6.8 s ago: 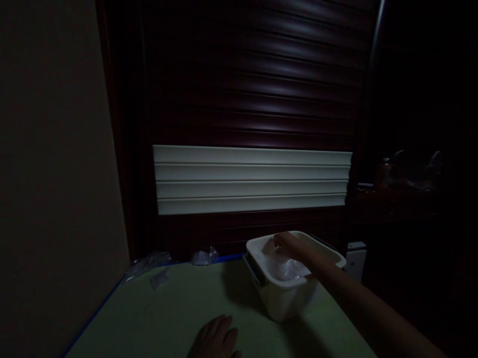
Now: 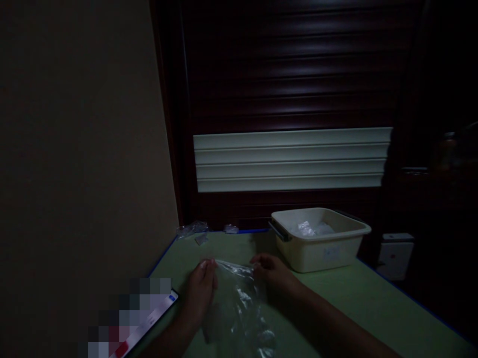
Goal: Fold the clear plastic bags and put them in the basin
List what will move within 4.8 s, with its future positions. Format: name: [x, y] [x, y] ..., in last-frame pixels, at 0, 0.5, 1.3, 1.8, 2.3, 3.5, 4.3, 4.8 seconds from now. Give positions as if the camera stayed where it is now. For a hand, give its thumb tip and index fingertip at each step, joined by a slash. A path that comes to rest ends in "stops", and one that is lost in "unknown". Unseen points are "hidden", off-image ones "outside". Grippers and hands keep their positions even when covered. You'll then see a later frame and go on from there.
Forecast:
clear plastic bag: [239, 306] [245, 302] [253, 303] [244, 294] [239, 293] [253, 304] [249, 290] [248, 289]
left hand: [217, 257]/[214, 278] [216, 260]/[217, 269] [239, 301]/[243, 287] [230, 290]/[231, 281] [233, 298]/[240, 281] [236, 299]/[242, 290] [213, 331]/[236, 333] [230, 335]/[236, 329]
right hand: [251, 268]/[253, 267] [265, 267]/[259, 262] [273, 266]/[264, 268] [249, 324]/[245, 310] [257, 354]/[251, 351] [280, 292]/[272, 269] unknown

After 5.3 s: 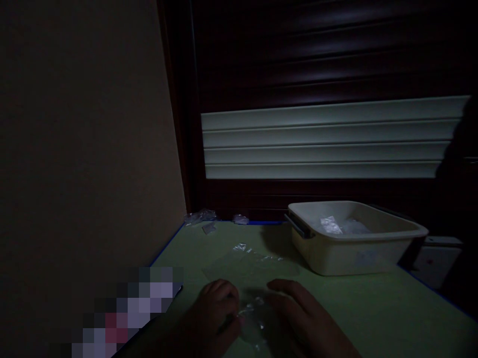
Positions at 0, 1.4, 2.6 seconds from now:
clear plastic bag: [252, 293] [262, 293] [262, 296]
left hand: [235, 318]/[234, 326] [246, 344]/[242, 349] [234, 321]/[248, 317]
right hand: [275, 321]/[260, 301] outside [265, 340]/[269, 345]

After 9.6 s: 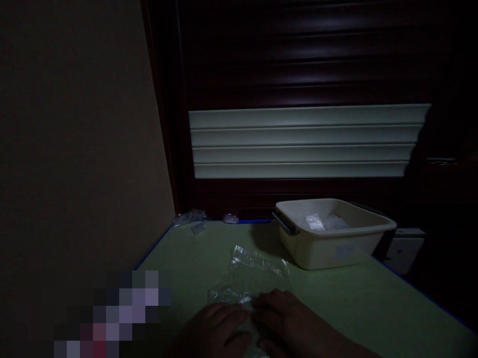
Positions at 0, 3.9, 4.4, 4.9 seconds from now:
right hand: [265, 349]/[250, 326] [269, 294]/[262, 287] [278, 276]/[273, 279] unknown

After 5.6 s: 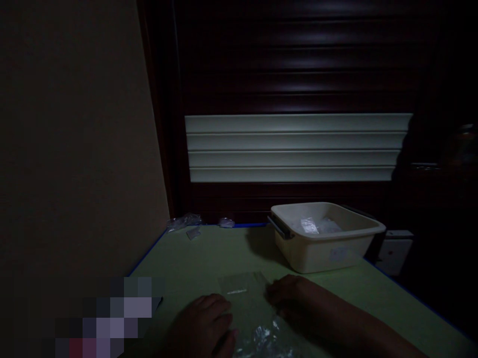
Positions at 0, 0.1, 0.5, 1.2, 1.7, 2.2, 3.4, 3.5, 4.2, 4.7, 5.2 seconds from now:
left hand: [228, 327]/[237, 326] [227, 329]/[237, 329] [227, 331]/[238, 336] [217, 302]/[223, 284] [218, 297]/[220, 286] [218, 300]/[221, 306] [217, 302]/[223, 307] [218, 302]/[224, 308] [218, 307]/[228, 316] [211, 315]/[227, 317] [214, 316]/[223, 303]
right hand: [283, 309]/[272, 316] [281, 299]/[274, 307] [274, 284]/[274, 291] [274, 277]/[274, 285] [273, 274]/[275, 285] [268, 278]/[270, 274] [268, 288]/[275, 292] [268, 288]/[275, 292] [273, 294]/[270, 305] [282, 306]/[270, 317] [281, 306]/[269, 300]

